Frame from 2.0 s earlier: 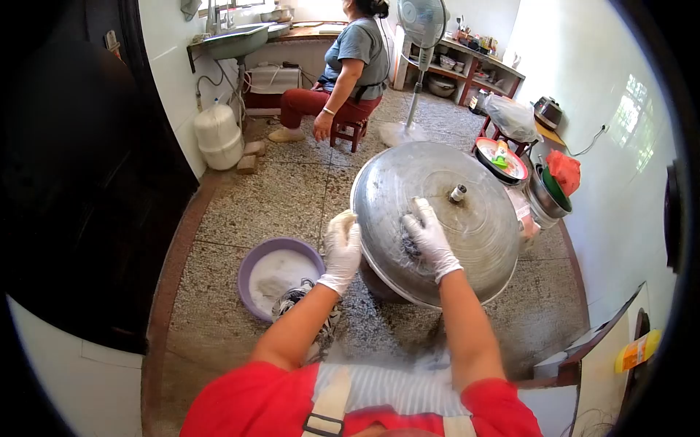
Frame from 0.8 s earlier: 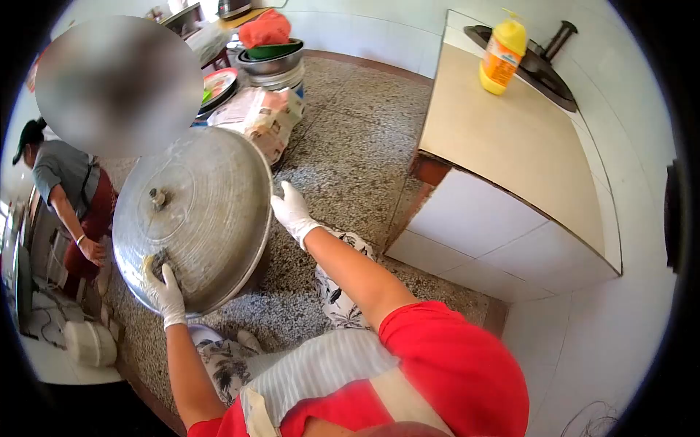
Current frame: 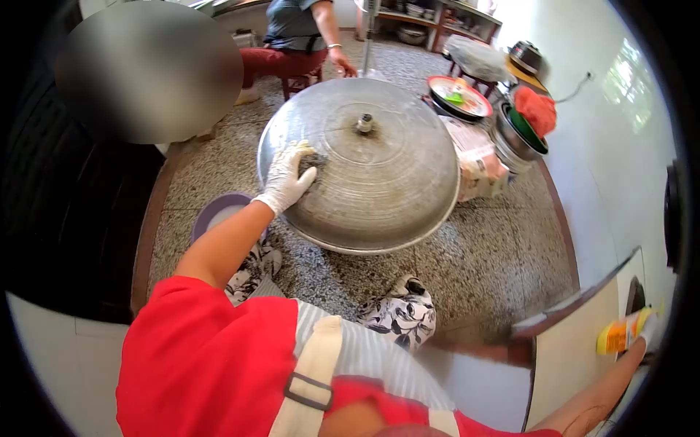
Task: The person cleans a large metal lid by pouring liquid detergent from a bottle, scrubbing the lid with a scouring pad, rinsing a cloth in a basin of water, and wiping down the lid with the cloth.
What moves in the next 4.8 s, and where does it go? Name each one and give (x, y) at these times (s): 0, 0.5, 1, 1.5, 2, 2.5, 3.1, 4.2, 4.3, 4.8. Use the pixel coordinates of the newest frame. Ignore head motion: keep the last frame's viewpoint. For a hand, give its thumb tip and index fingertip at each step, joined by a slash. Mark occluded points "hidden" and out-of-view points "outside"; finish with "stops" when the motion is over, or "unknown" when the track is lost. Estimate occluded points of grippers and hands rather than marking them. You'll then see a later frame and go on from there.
steel wool scouring pad: (308, 166) (312, 164) (309, 163) (306, 166) (308, 162) (308, 162) (311, 165) (340, 202) (332, 193) (347, 206)
yellow detergent bottle: (623, 332) (616, 282) (293, 28) (283, 44) (250, 55) (197, 56) (197, 56) hidden hidden hidden
left hand: (313, 171)/(310, 152) (316, 173)/(313, 152) (313, 173)/(310, 153) (310, 173)/(308, 152) (310, 172)/(308, 151) (310, 173)/(308, 152) (315, 174)/(311, 153) (332, 202)/(342, 191) (323, 194)/(332, 183) (336, 205)/(347, 197)
right hand: (610, 305)/(611, 308) (640, 255)/(638, 249) outside (333, 6)/(335, 6) (305, 13)/outside (281, 42)/(295, 37) (450, 229)/(439, 227) (439, 224)/(428, 217) stops

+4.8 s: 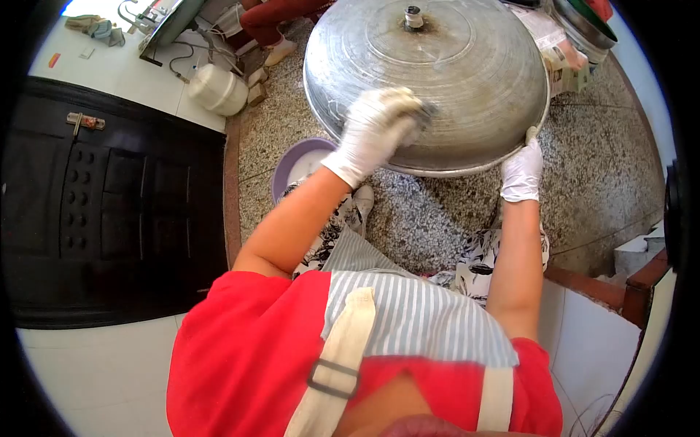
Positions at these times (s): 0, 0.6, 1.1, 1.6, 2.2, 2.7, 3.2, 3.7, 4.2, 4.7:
large round metal lid: (427, 79) (427, 81) (426, 80) (425, 79) (425, 79) (424, 81) (422, 70) stops
steel wool scouring pad: (420, 115) (418, 73) (469, 97) (472, 108) (464, 108) (450, 89) (506, 95) (448, 113) (433, 134) (525, 114)
left hand: (406, 117)/(417, 103) (417, 84)/(423, 71) (464, 94)/(473, 85) (465, 107)/(472, 99) (454, 115)/(465, 103) (443, 98)/(451, 86) (497, 90)/(511, 84) (440, 112)/(456, 106) (416, 138)/(432, 135) (514, 113)/(527, 112)
right hand: (534, 123)/(518, 118) (533, 125)/(516, 116) (532, 126)/(516, 117) (531, 126)/(513, 118) (531, 126)/(514, 116) (529, 127)/(513, 117) (529, 126)/(511, 109) (522, 127)/(504, 113) (525, 126)/(508, 114) (524, 124)/(508, 110)

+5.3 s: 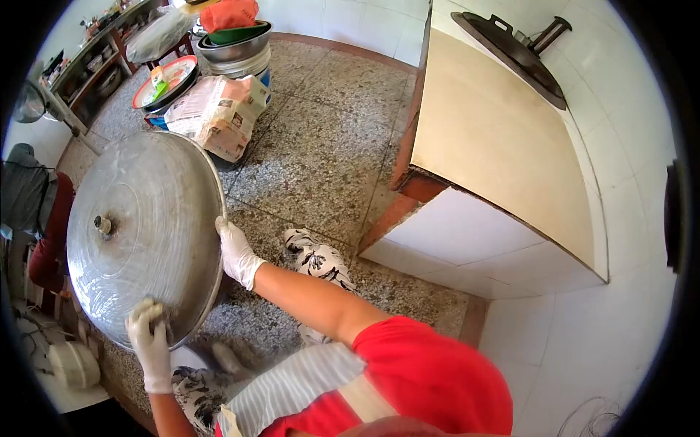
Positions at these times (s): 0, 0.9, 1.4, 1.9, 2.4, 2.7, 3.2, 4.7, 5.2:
large round metal lid: (147, 238) (147, 254) (144, 258) (144, 258) (142, 259) (141, 257) (138, 255) stops
steel wool scouring pad: (160, 318) (173, 306) (137, 331) (177, 316) (164, 344) (119, 340) (130, 331) (94, 316) (114, 331)
left hand: (157, 326)/(157, 313) (173, 313)/(170, 304) (141, 334)/(134, 328) (177, 324)/(175, 321) (164, 338)/(157, 338) (114, 335)/(109, 334) (128, 326)/(127, 322) (91, 316)/(90, 317) (108, 328)/(106, 323)

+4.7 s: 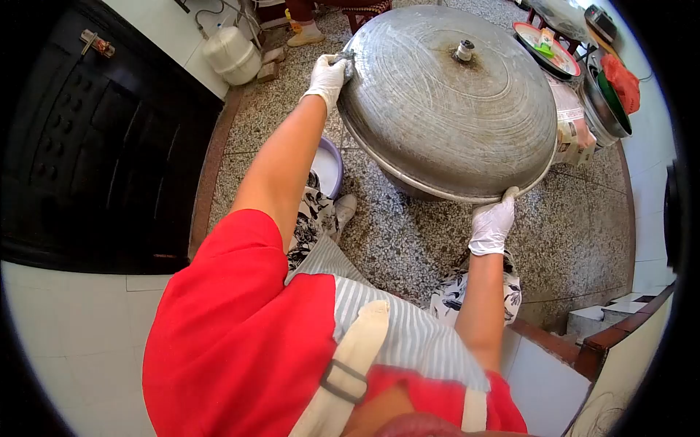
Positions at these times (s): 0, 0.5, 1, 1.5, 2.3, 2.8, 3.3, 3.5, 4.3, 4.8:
steel wool scouring pad: (345, 66) (358, 97) (379, 138) (342, 85) (376, 141) (353, 124) (439, 171) (367, 93) (464, 148) (438, 96)
left hand: (344, 62)/(341, 61) (359, 89)/(361, 86) (378, 131)/(367, 123) (338, 79)/(333, 80) (376, 141)/(370, 131) (350, 114)/(342, 105) (427, 175)/(436, 161) (368, 80)/(365, 73) (459, 153)/(462, 141) (435, 96)/(439, 87)

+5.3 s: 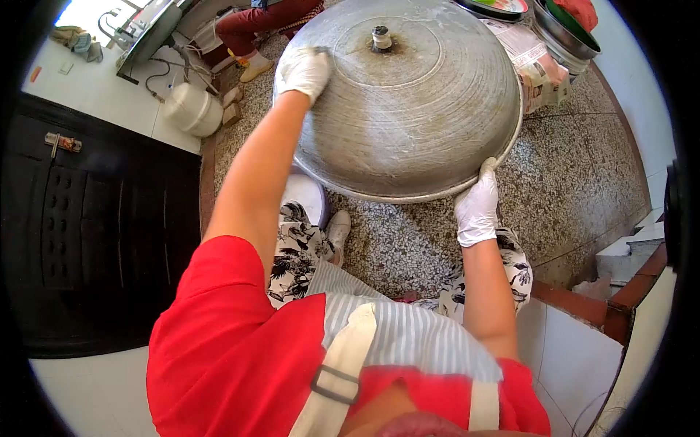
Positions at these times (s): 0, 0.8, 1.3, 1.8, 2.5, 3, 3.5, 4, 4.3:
large round metal lid: (398, 98) (404, 101) (411, 102) (414, 99) (415, 101) (417, 106) (414, 96) (390, 95) (388, 96)
steel wool scouring pad: (323, 54) (410, 124) (465, 84) (470, 97) (443, 155) (439, 151) (485, 116) (348, 152) (307, 162)
left hand: (322, 52)/(316, 58) (409, 125)/(411, 109) (466, 88)/(466, 78) (467, 99)/(466, 85) (443, 155)/(448, 141) (440, 155)/(446, 139) (484, 118)/(486, 106) (346, 153)/(344, 137) (309, 161)/(296, 149)
right hand: (493, 155)/(476, 146) (494, 157)/(475, 146) (498, 157)/(478, 144) (493, 159)/(473, 146) (484, 159)/(464, 148) (495, 156)/(474, 145) (490, 158)/(471, 146) (494, 156)/(474, 146) (510, 147)/(497, 145)

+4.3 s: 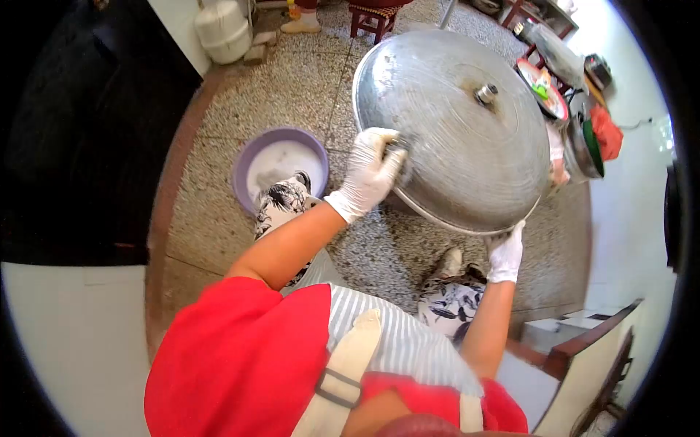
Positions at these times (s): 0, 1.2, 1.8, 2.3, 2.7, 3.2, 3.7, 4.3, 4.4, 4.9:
large round metal lid: (452, 131) (421, 116) (415, 113) (414, 115) (409, 113) (411, 114) (406, 110) (405, 112) (402, 112) (415, 116)
steel wool scouring pad: (398, 155) (415, 145) (376, 126) (377, 110) (388, 126) (384, 119) (369, 109) (363, 63) (363, 60) (365, 57)
left hand: (400, 155)/(395, 138) (366, 110)/(385, 115) (363, 108)/(379, 111) (363, 106)/(379, 110) (358, 104)/(375, 107) (360, 104)/(377, 109) (347, 104)/(374, 108) (339, 102)/(375, 107) (335, 102)/(373, 108) (343, 105)/(382, 105)
right hand: (525, 219)/(510, 211) (412, 149)/(409, 136) (376, 132)/(371, 123) (376, 109)/(375, 104) (386, 121)/(388, 120) (384, 119)/(383, 112) (367, 112)/(364, 106) (359, 69)/(368, 66) (362, 63)/(371, 61) (367, 61)/(373, 59)

